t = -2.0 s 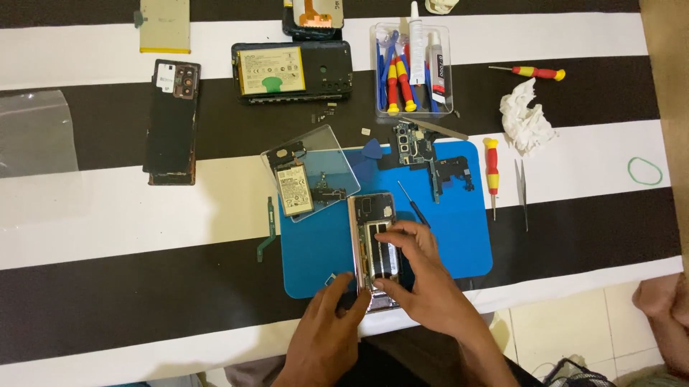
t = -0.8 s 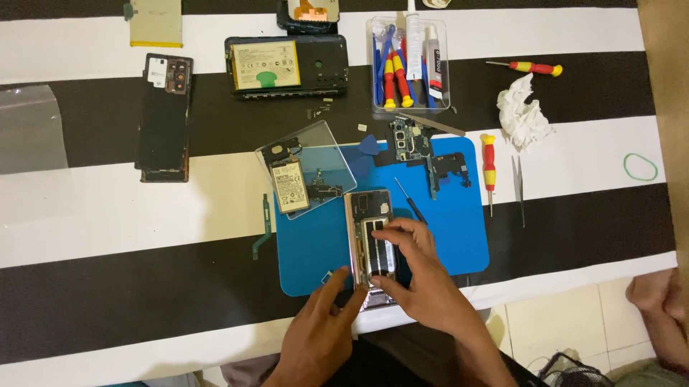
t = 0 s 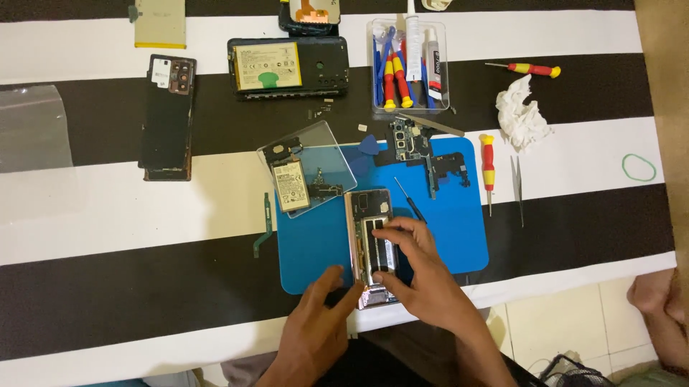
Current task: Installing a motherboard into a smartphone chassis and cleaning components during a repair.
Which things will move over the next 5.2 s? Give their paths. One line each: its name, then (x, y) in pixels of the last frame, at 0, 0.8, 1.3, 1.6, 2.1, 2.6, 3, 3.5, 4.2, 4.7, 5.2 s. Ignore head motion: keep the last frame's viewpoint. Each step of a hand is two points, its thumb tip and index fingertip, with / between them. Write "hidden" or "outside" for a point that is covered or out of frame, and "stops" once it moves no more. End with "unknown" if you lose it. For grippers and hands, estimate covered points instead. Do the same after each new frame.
small green circuit board: (328, 190) (328, 190) (328, 190) (328, 190) (328, 190) (328, 190) (328, 190) (328, 190) (325, 189) (350, 184) (391, 278)
narrow black phone component: (321, 188) (321, 188) (321, 188) (321, 188) (321, 188) (318, 173) (314, 165) stops
left hand: (337, 307)/(361, 284) (342, 309)/(361, 283) (345, 304)/(361, 281) (326, 289)/(341, 261) (306, 213)/(298, 182) (304, 213)/(295, 188) (301, 212)/(294, 186) (301, 211)/(293, 185) (298, 212)/(282, 179) (301, 213)/(288, 183) (361, 290)/(362, 262)
right hand: (377, 275)/(373, 234) (379, 285)/(372, 229) (381, 289)/(374, 232) (395, 258)/(389, 216) (333, 199)/(337, 179) (329, 173)/(323, 160) (320, 156)/(315, 143) (332, 175)/(321, 161) (329, 171)/(335, 181) (365, 176)/(369, 190) (411, 274)/(411, 287)

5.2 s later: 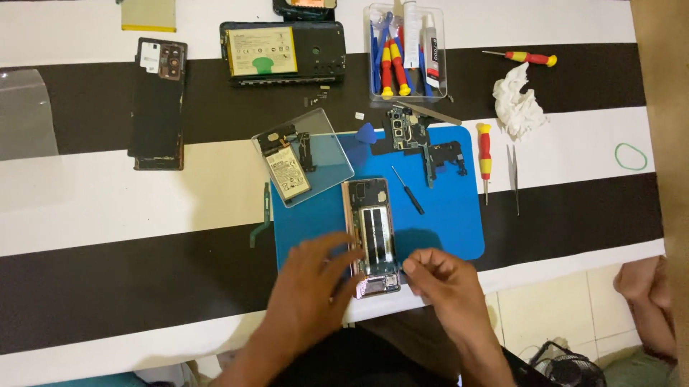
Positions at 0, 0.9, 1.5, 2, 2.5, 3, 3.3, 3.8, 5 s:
small green circuit board: (388, 269) (385, 282) (381, 281) (391, 205) (351, 162) (331, 160) (330, 160) (329, 161) (382, 247)
small phone battery with white label: (287, 172) (287, 172) (287, 172) (287, 172) (291, 160) (284, 151) (272, 154) (249, 149) (280, 167)
left hand: (359, 280)/(360, 251) (374, 295)/(371, 274) (372, 291)/(370, 271) (306, 176)/(271, 139) (306, 177)/(273, 133) (299, 172)/(274, 138) (289, 163)/(258, 128) (261, 164)/(239, 122) (361, 241)/(365, 220)
right hand: (408, 264)/(409, 276) (411, 275)/(403, 285) (406, 283)/(401, 280) (409, 207)/(406, 218) (372, 156)/(376, 174) (354, 150)/(353, 160) (353, 152)/(353, 159) (351, 154)/(349, 162) (405, 238)/(408, 242)

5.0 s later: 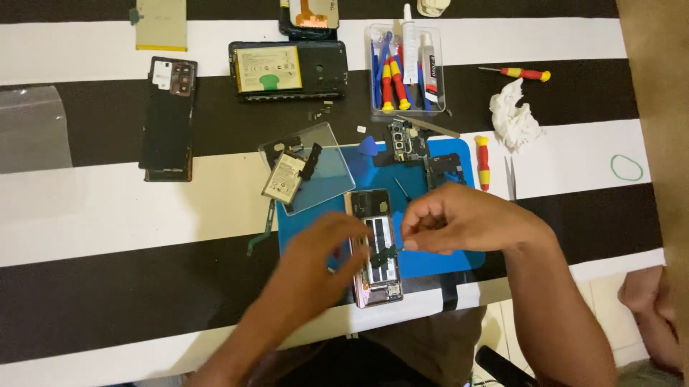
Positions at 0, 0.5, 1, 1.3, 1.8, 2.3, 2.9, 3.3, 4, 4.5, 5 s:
small green circuit board: (384, 256) (378, 258) (393, 272) (392, 273) (393, 280) (391, 277) (392, 275) (384, 287) (389, 289) stops
left hand: (364, 249)/(368, 228) (381, 265)/(386, 240) (390, 268)/(391, 247) (384, 271)/(387, 260) (382, 279)/(391, 269) (375, 285)/(389, 268) (370, 287)/(390, 267) (372, 303)/(382, 272) (369, 298)/(372, 275) (369, 308)/(368, 289) (368, 301)/(369, 290)
right hand: (407, 246)/(410, 250) (406, 247)/(399, 244) (407, 277)/(402, 281) (410, 277)/(404, 283) (408, 291)/(409, 278) (408, 287)/(411, 274) (409, 286)/(408, 263) (401, 299)/(400, 280) (409, 297)/(406, 280) (403, 300)/(399, 285) (405, 299)/(400, 281)

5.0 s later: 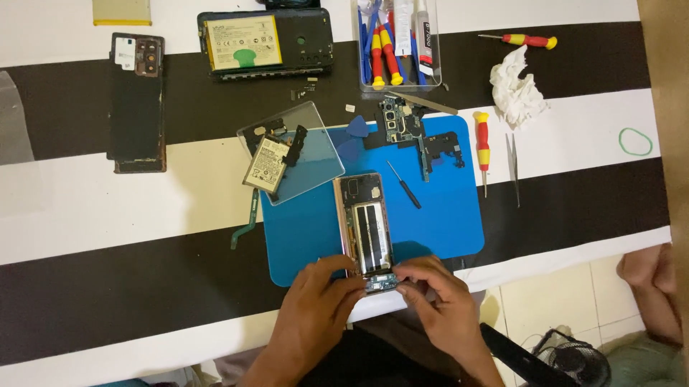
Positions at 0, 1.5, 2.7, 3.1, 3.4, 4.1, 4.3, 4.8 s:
left hand: (361, 292)/(362, 280) (375, 281)/(369, 284) (358, 292)/(357, 276) (361, 287)/(359, 278) (358, 285)/(358, 277) (356, 292)/(356, 282) stops
right hand: (400, 288)/(395, 269) (374, 265)/(369, 263) (403, 293)/(400, 288) (407, 281)/(401, 268) (401, 280)/(396, 269) (399, 285)/(393, 275) stops

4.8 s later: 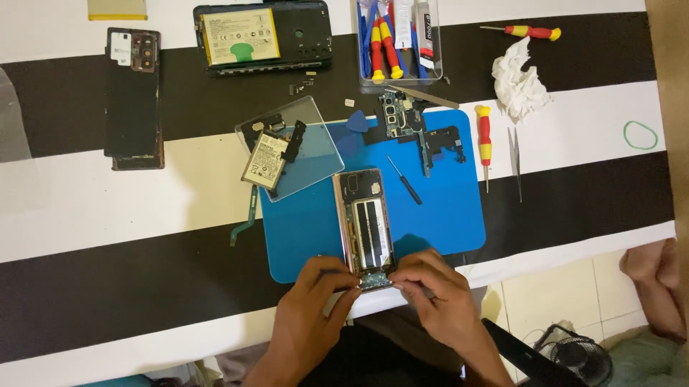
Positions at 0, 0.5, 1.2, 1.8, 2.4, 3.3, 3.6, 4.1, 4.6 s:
small green circuit board: (374, 279) (376, 281) (371, 283) (372, 283) (376, 281) (379, 280) (379, 280) (385, 285) (393, 307)
left hand: (354, 292)/(353, 279) (342, 279)/(343, 268) (341, 278)/(343, 269) (342, 279)/(345, 269) (363, 291)/(364, 275) (364, 286)/(363, 276) (364, 285)/(364, 277) (368, 291)/(368, 281) (389, 307)/(387, 299)
right hand: (397, 283)/(391, 277) (401, 280)/(394, 275) (396, 285)/(391, 280) (395, 287)/(390, 278) (395, 288)/(388, 280) (399, 281)/(391, 278) (397, 281)/(390, 275) (405, 292)/(401, 287) (416, 302)/(416, 300)

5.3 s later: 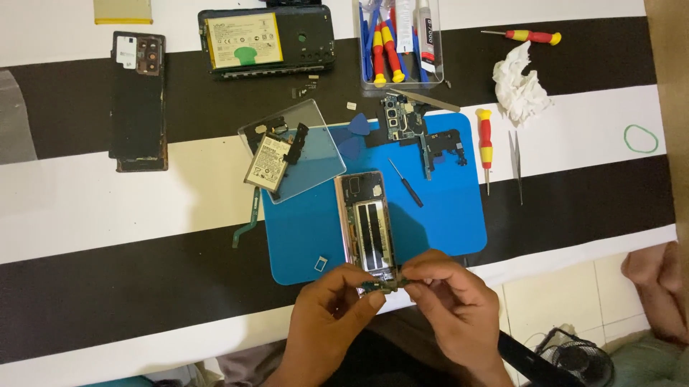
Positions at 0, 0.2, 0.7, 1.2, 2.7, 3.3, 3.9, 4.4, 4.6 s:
small green circuit board: (385, 285) (385, 285) (387, 284) (388, 284) (381, 269) (372, 253) (374, 257) (352, 235) (351, 232)
left hand: (381, 294)/(377, 291) (376, 294)/(380, 285) (375, 291)/(377, 287) (381, 292)/(383, 285) (371, 264)/(376, 236) (368, 259)/(373, 234) (381, 265)/(379, 242) (350, 242)/(353, 218) (349, 240)/(352, 218)
right hand: (410, 287)/(408, 275) (411, 283)/(409, 271) (411, 281)/(408, 274) (403, 279)/(393, 279) (396, 271)/(395, 266) (389, 270)/(393, 254) (393, 270)/(394, 258) (445, 209)/(442, 216) (446, 187)/(448, 206)

